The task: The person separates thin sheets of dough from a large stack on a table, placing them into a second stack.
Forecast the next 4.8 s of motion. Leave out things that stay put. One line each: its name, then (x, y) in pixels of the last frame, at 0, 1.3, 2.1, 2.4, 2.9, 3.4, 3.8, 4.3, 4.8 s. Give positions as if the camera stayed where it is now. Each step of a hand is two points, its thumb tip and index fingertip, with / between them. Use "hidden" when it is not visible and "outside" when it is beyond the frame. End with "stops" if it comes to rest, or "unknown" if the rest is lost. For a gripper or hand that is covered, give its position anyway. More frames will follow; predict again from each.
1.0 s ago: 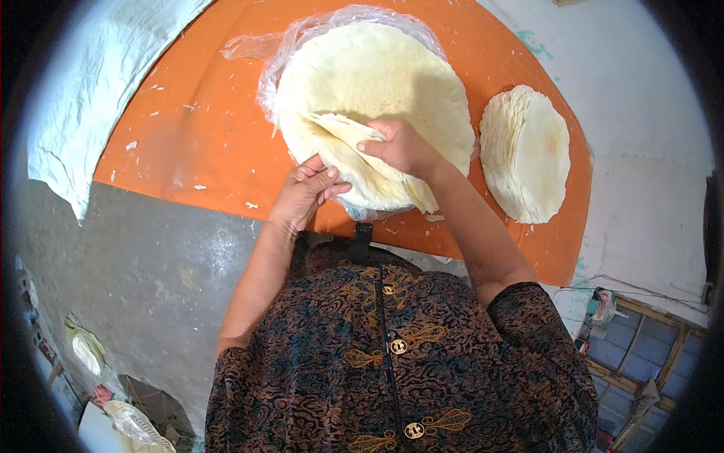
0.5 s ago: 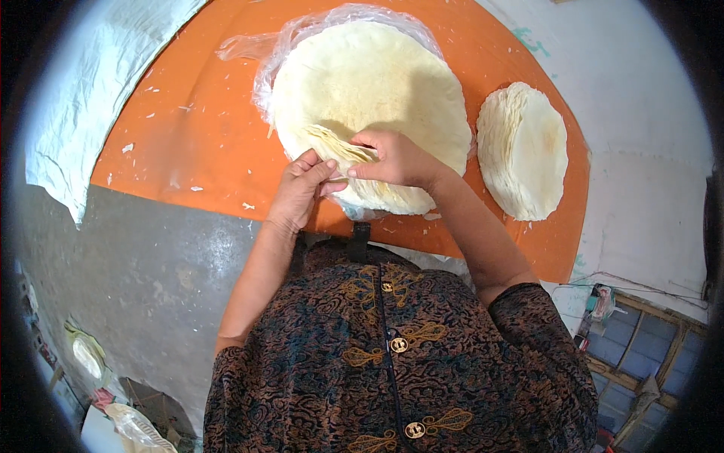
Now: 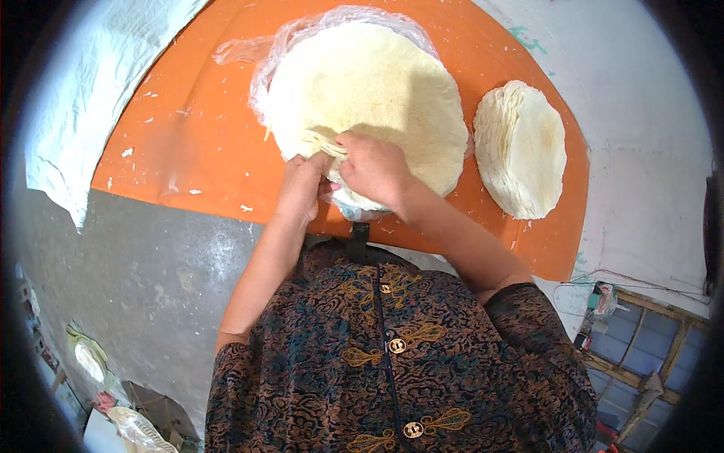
bunch of thin round dough sheets: (366, 109) (371, 104) (371, 101) (371, 100) (376, 94) (374, 96) stops
left hand: (328, 156)/(332, 153) (313, 147)/(325, 155) (328, 135)/(331, 144) (319, 145)/(321, 153) (334, 142)/(314, 141) (325, 138)/(284, 128) (316, 136)/(315, 141) (324, 135)/(304, 135) (308, 129)/(304, 134)
right hand: (345, 163)/(341, 149) (329, 148)/(332, 139) (333, 132)/(337, 130) (343, 126)/(344, 123) (336, 126)/(341, 125) (334, 136)/(339, 135) (343, 122)/(349, 123) (341, 123)/(347, 126) (338, 123)/(344, 129)

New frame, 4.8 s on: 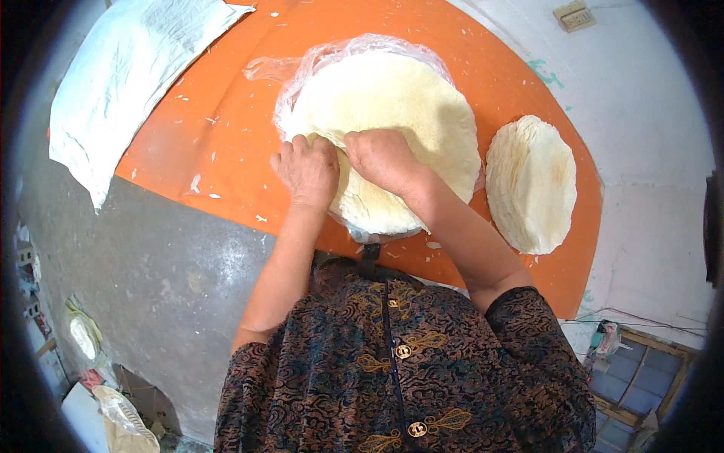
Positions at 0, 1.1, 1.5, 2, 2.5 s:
bunch of thin round dough sheets: (385, 125) (392, 122) (408, 123) (562, 83) (547, 190)
left hand: (324, 151)/(319, 156) (324, 139)/(319, 144) (363, 167)/(355, 131) (387, 198)/(367, 151) (353, 178)/(353, 177)
right hand: (352, 149)/(357, 154) (372, 145)/(377, 149) (413, 130)/(413, 132) (615, 48)/(606, 40) (359, 226)/(361, 212)

